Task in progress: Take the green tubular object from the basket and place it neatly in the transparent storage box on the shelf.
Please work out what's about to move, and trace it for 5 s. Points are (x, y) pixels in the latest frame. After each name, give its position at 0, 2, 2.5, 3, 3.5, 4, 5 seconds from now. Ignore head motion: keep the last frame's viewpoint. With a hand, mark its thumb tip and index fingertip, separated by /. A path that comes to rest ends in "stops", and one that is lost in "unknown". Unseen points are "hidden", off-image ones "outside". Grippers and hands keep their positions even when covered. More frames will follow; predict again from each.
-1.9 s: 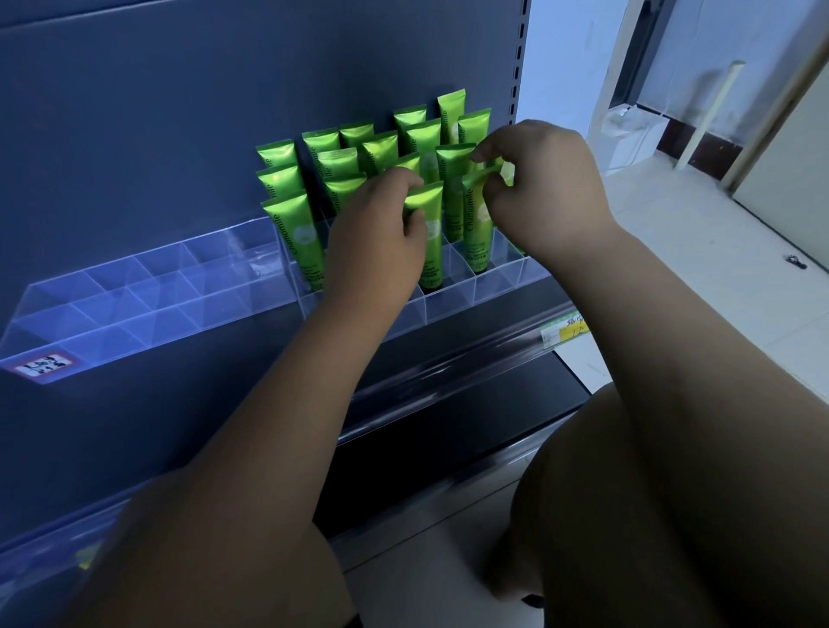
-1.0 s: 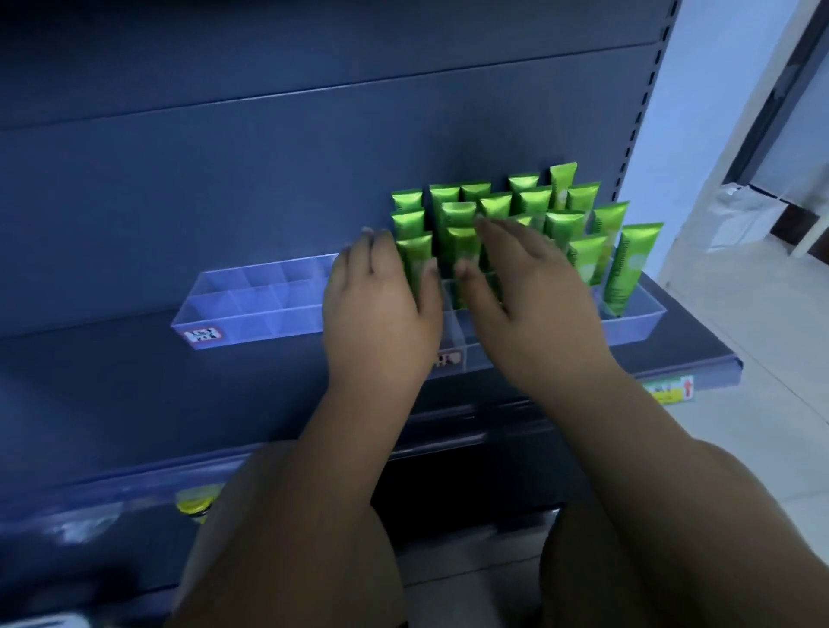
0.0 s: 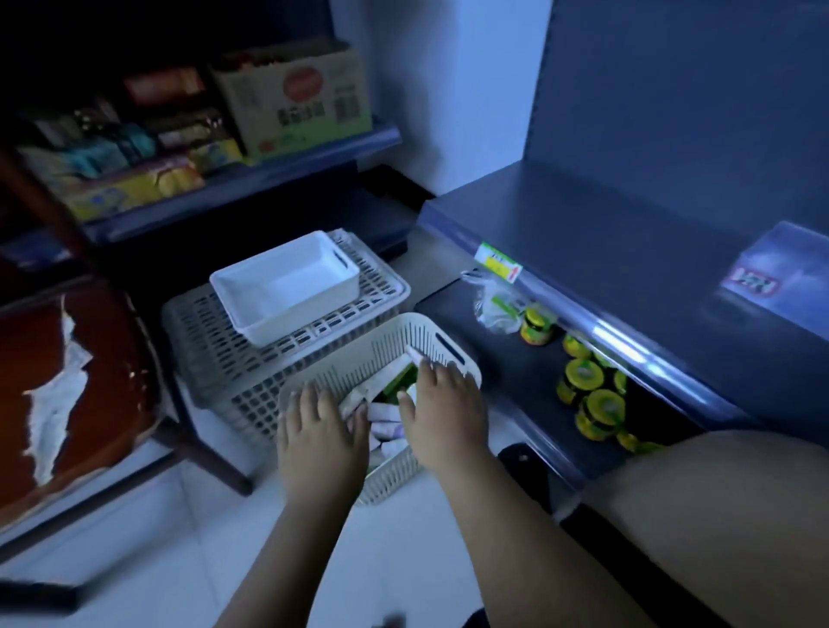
green tube with black cap: hidden (352, 432) (344, 399) (384, 329) (501, 253) outside outside
green tube with black cap: hidden hidden (389, 389) (432, 330) (533, 261) outside outside
left hand: (360, 412)/(322, 403) (353, 448)/(340, 446) (362, 402)/(342, 411) (398, 337)/(385, 343) (513, 274)/(499, 268) outside outside

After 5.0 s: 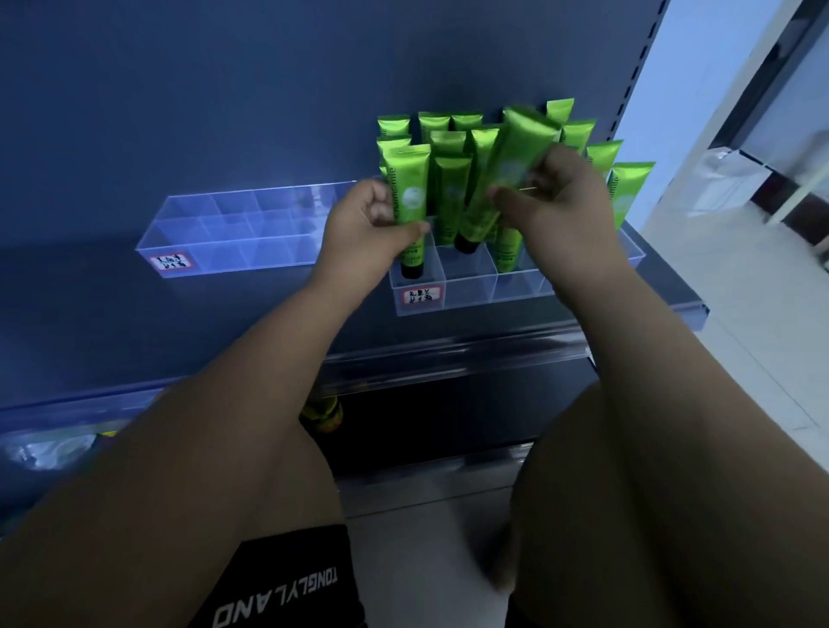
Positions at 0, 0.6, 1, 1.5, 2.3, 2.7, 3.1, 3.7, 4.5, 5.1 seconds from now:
green tube with black cap: (411, 207) (415, 233) (408, 229) stops
green tube with black cap: (504, 177) (450, 225) (452, 230) (450, 231) (463, 230) stops
left hand: (423, 230)/(393, 214) (429, 247)/(397, 235) (425, 241)/(406, 217) (425, 240)/(417, 227) (419, 225)/(407, 229) (419, 225)/(409, 225) (418, 223)/(404, 229) (419, 221)/(393, 221) (418, 222)/(389, 229) (411, 225)/(394, 209)
right hand: (490, 192)/(515, 191) (454, 219)/(483, 226) (461, 222)/(480, 222) (471, 204)/(463, 184) (491, 188)/(474, 182) (490, 184)/(475, 178) (493, 182)/(479, 176) (493, 191)/(472, 176) (489, 187)/(470, 167) (491, 194)/(484, 164)

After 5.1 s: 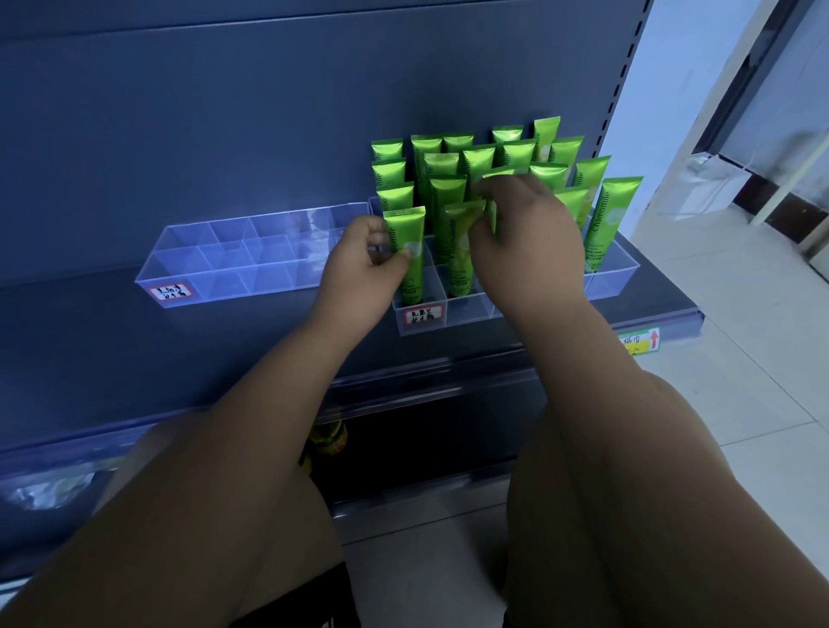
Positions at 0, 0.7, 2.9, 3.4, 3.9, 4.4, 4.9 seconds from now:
left hand: (411, 247)/(393, 232) (137, 314)/(59, 255) unknown
right hand: (488, 216)/(479, 186) (250, 305)/(258, 246) unknown

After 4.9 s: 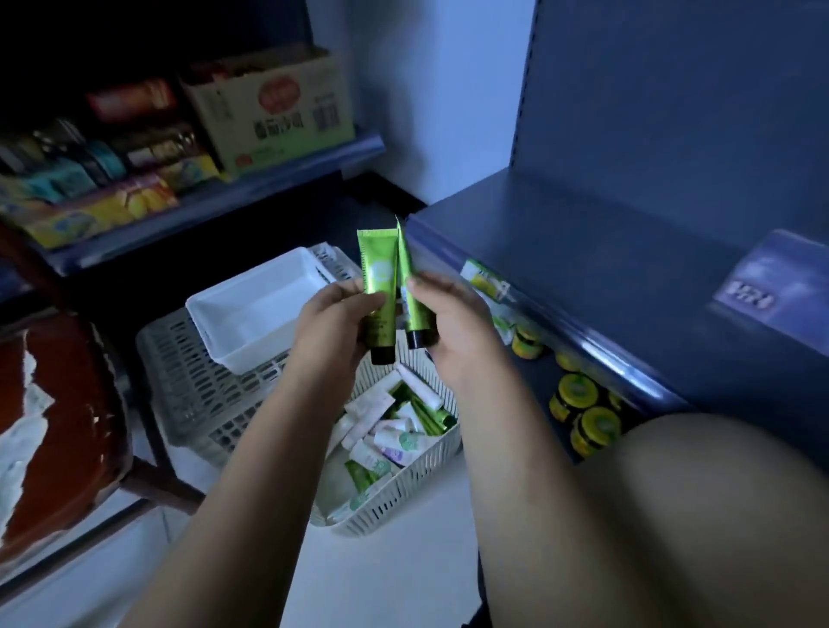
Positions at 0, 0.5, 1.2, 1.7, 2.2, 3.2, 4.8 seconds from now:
green tube with black cap: (380, 291) (672, 257) outside outside hidden hidden hidden
green tube with black cap: (411, 287) (755, 269) outside hidden hidden hidden hidden
left hand: (382, 302)/(379, 297) (675, 267)/(667, 252) outside outside unknown
right hand: (403, 287)/(403, 281) (743, 267)/(752, 265) outside unknown

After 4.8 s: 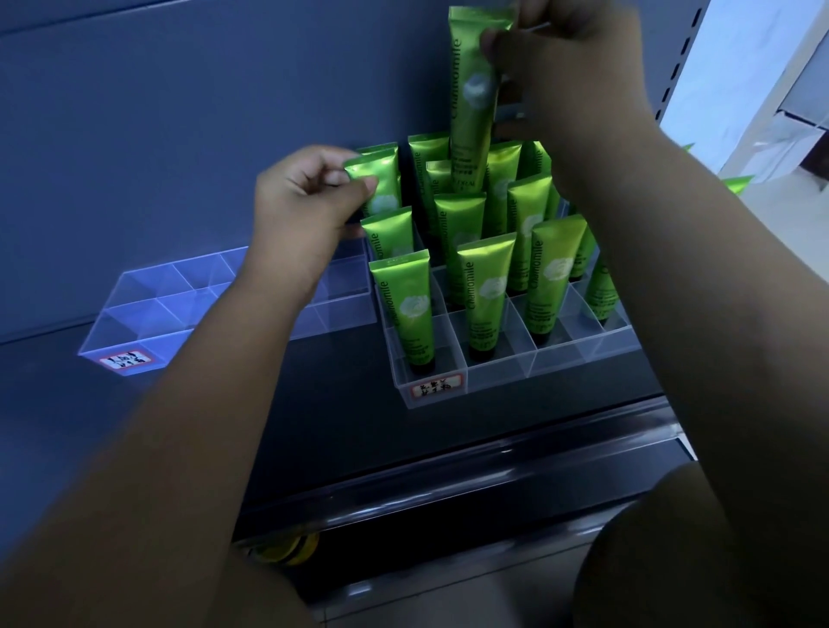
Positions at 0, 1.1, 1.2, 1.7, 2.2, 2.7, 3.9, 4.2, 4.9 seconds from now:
green tube with black cap: hidden (455, 152) (454, 156) (442, 160) (450, 177) (461, 186) stops

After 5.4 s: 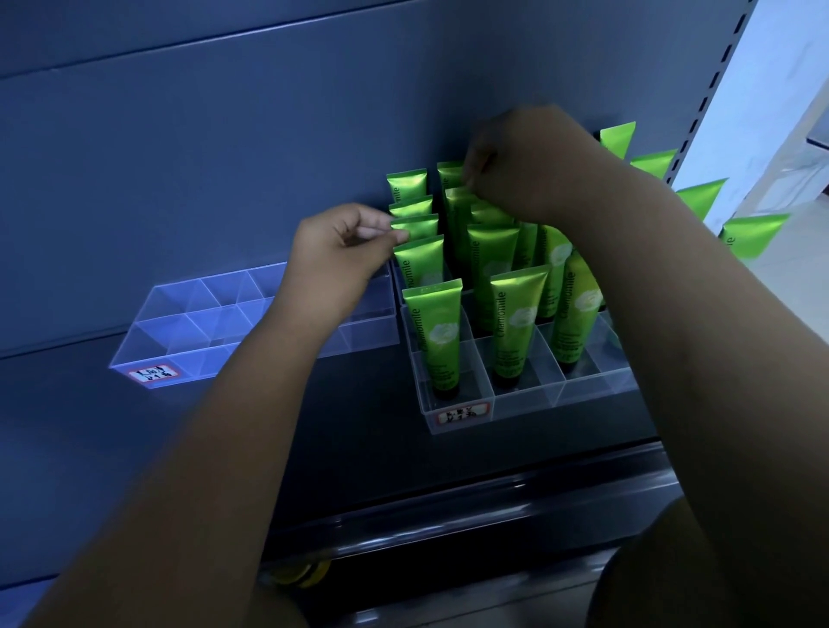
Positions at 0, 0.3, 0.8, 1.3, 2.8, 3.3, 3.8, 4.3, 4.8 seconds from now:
left hand: (398, 237)/(391, 232) (395, 243)/(395, 235) (332, 201)/(343, 242) (83, 347)/(26, 281) outside unknown
right hand: (479, 164)/(474, 177) (491, 171)/(465, 173) (451, 158)/(470, 155) (84, 362)/(139, 255) outside unknown

